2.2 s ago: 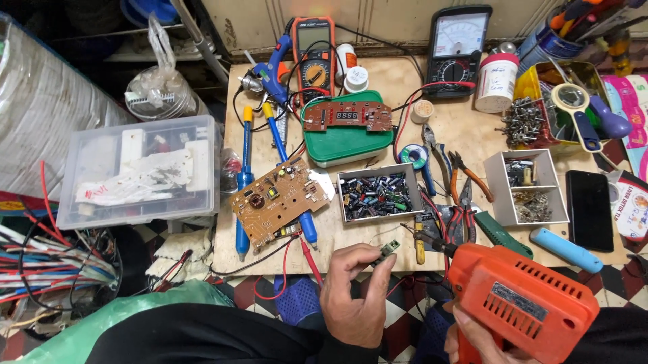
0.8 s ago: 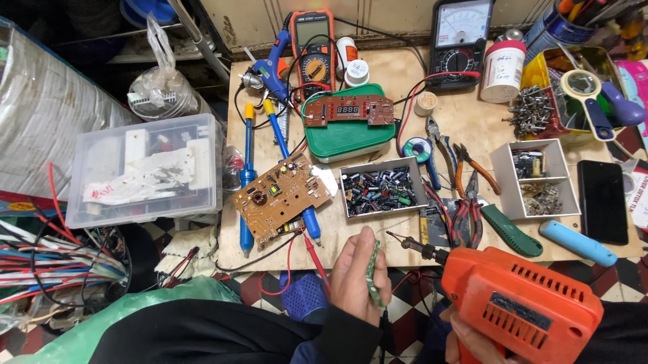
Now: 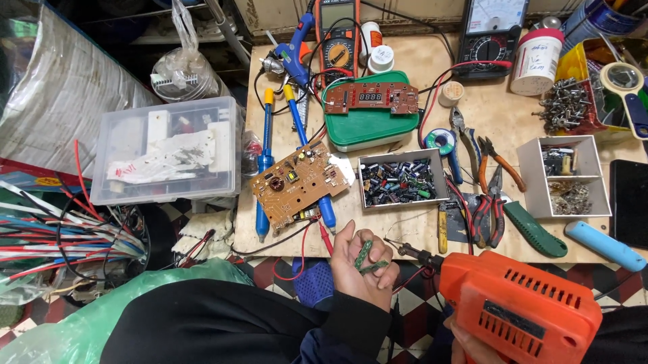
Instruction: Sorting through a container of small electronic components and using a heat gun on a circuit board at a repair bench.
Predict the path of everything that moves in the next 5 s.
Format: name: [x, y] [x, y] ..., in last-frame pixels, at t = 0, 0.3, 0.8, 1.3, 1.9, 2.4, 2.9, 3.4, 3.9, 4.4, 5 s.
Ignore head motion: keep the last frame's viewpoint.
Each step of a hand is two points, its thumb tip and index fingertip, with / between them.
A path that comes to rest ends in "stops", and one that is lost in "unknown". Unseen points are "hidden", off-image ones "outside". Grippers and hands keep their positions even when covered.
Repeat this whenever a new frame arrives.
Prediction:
orange soldering gun: [516, 308] [531, 296] [498, 263] [513, 256] [518, 252] [514, 252] [520, 253] [528, 253] stops
small green circuit board: [363, 257] [379, 252] [416, 283] [417, 282] [416, 290] [416, 292] [423, 275] [424, 274] [422, 274] [423, 275] [424, 280]
left hand: [352, 224]/[367, 240] [368, 219]/[376, 241] [393, 247]/[397, 250] [414, 257]/[412, 274] [420, 283]/[420, 286] [425, 283]/[419, 286] [424, 283]/[419, 278] [425, 282]/[420, 274] [424, 282]/[423, 265] [425, 283]/[424, 267] [426, 281]/[429, 264]
right hand: [453, 315]/[450, 331] [466, 299]/[461, 310] [429, 273]/[427, 306] [439, 266]/[446, 297] [449, 263]/[447, 274] [447, 265]/[447, 282] [455, 263]/[442, 273] [459, 262]/[451, 273] [462, 262]/[450, 268] stops

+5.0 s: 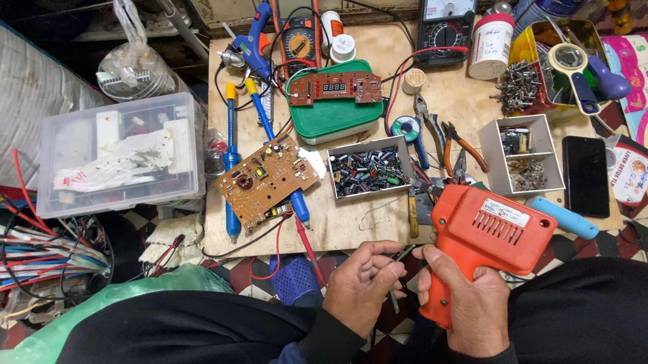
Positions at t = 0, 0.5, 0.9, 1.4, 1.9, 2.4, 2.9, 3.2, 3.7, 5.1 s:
orange soldering gun: [491, 230] [483, 277] [447, 257] [418, 271] [422, 275] [414, 281] [408, 280] [407, 278] stops
small green circuit board: [397, 265] [376, 248] [355, 252] [354, 269] [351, 267] [349, 264] stops
left hand: [399, 265]/[401, 249] [374, 239]/[373, 231] [356, 248]/[352, 241] [355, 268]/[348, 261] [350, 263]/[345, 256] stops
right hand: [430, 247]/[417, 251] [431, 290]/[429, 297] [414, 281]/[415, 284] [391, 298]/[395, 305] [392, 298]/[403, 337] [388, 302]/[396, 333] [384, 302]/[395, 332] [383, 301]/[395, 337] [383, 302]/[398, 323] [380, 302]/[391, 297]

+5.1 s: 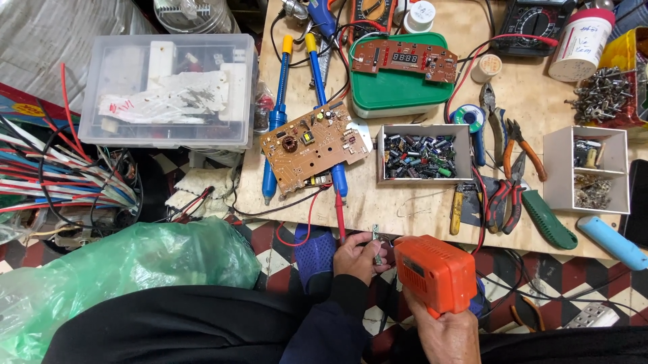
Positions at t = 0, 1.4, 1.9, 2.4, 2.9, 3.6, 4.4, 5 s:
orange soldering gun: [434, 273] [438, 273] [439, 273] [441, 272] [476, 274] [512, 276] [612, 272] outside
small green circuit board: [377, 244] [378, 243] [378, 241] [378, 240] [389, 248] [419, 248] [461, 217] [420, 262]
left hand: [378, 242]/[375, 237] [379, 241]/[372, 236] [378, 242]/[373, 233] [380, 239]/[374, 235] [397, 252]/[384, 249] [432, 261]/[409, 243] [473, 227]/[454, 211] [413, 274]/[396, 217]
right hand: [407, 291]/[418, 289] [409, 292]/[421, 311] [411, 290]/[421, 313] [410, 288]/[421, 306] [434, 282]/[437, 310] [465, 279]/[457, 301] [563, 271]/[530, 280] outside

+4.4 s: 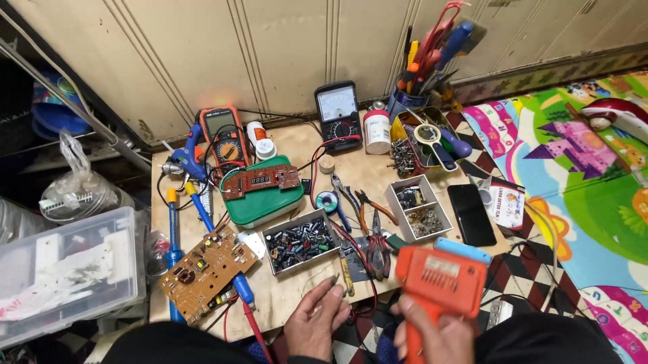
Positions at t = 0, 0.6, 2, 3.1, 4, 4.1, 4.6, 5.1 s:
orange soldering gun: [439, 282] [455, 174] [368, 221] [359, 210] hidden hidden hidden hidden
small green circuit board: [333, 284] [287, 342] [212, 307] hidden hidden hidden hidden hidden
left hand: [340, 290]/[331, 281] [280, 355]/[263, 312] [194, 316]/[203, 312] [202, 309]/[199, 330] [107, 331]/[102, 325] [102, 329]/[101, 323] [76, 324]/[88, 316] [61, 333]/[62, 335]
right hand: [405, 297]/[392, 314] [437, 191]/[442, 210] [311, 198]/[315, 194] [283, 229]/[288, 231] [271, 239]/[281, 237] [275, 240]/[285, 234] [309, 240]/[310, 227] [321, 250]/[322, 235]

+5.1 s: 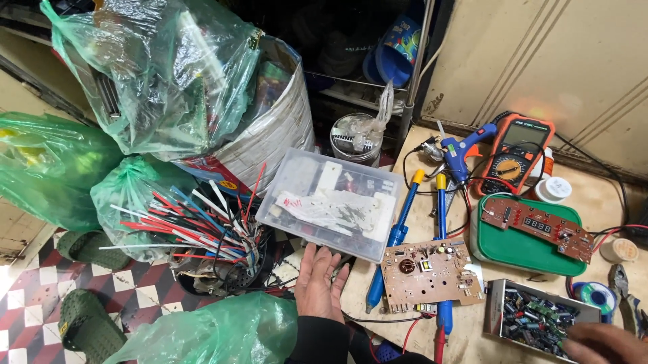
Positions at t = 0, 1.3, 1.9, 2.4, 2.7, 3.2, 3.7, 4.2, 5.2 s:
clear plastic parts box with hinged lid: [330, 203] [331, 203] [328, 202] [334, 192] [336, 175] [331, 166] [330, 169] [330, 165] [331, 160]
flat white rectangular pad: [379, 216] [379, 216] [379, 216] [379, 216] [379, 216] [381, 218] [349, 206] [319, 202] [331, 174]
left hand: [327, 255]/[311, 246] [307, 231]/[308, 243] [307, 222]/[307, 230] [307, 176]/[301, 164] [356, 225]/[356, 214] [394, 237]/[367, 223] [345, 220]/[339, 211] [329, 200]/[320, 186] [348, 194]/[346, 190]
right hand: [553, 342]/[559, 323] [385, 250]/[386, 248] [390, 244]/[384, 248] [399, 182]/[400, 157] [413, 131]/[404, 131] [412, 126]/[402, 132] [413, 127]/[404, 129] stops

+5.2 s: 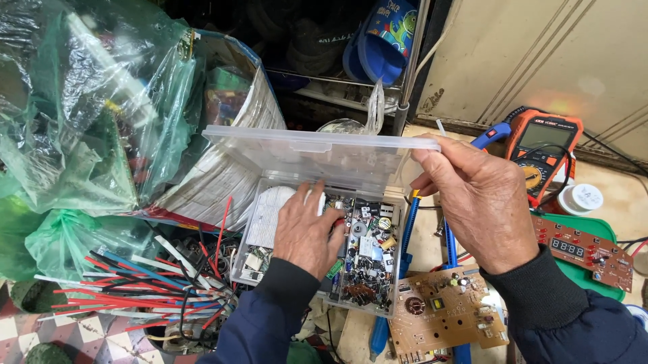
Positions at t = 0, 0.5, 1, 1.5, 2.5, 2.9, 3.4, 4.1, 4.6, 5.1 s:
left hand: [342, 225]/[339, 219] [343, 221]/[341, 210] [346, 221]/[338, 216] [347, 219]/[339, 208] [330, 223]/[321, 222] [337, 211]/[331, 205] [335, 208]/[334, 204] [340, 207]/[332, 204] [338, 202]/[330, 205] [338, 210]/[332, 201]

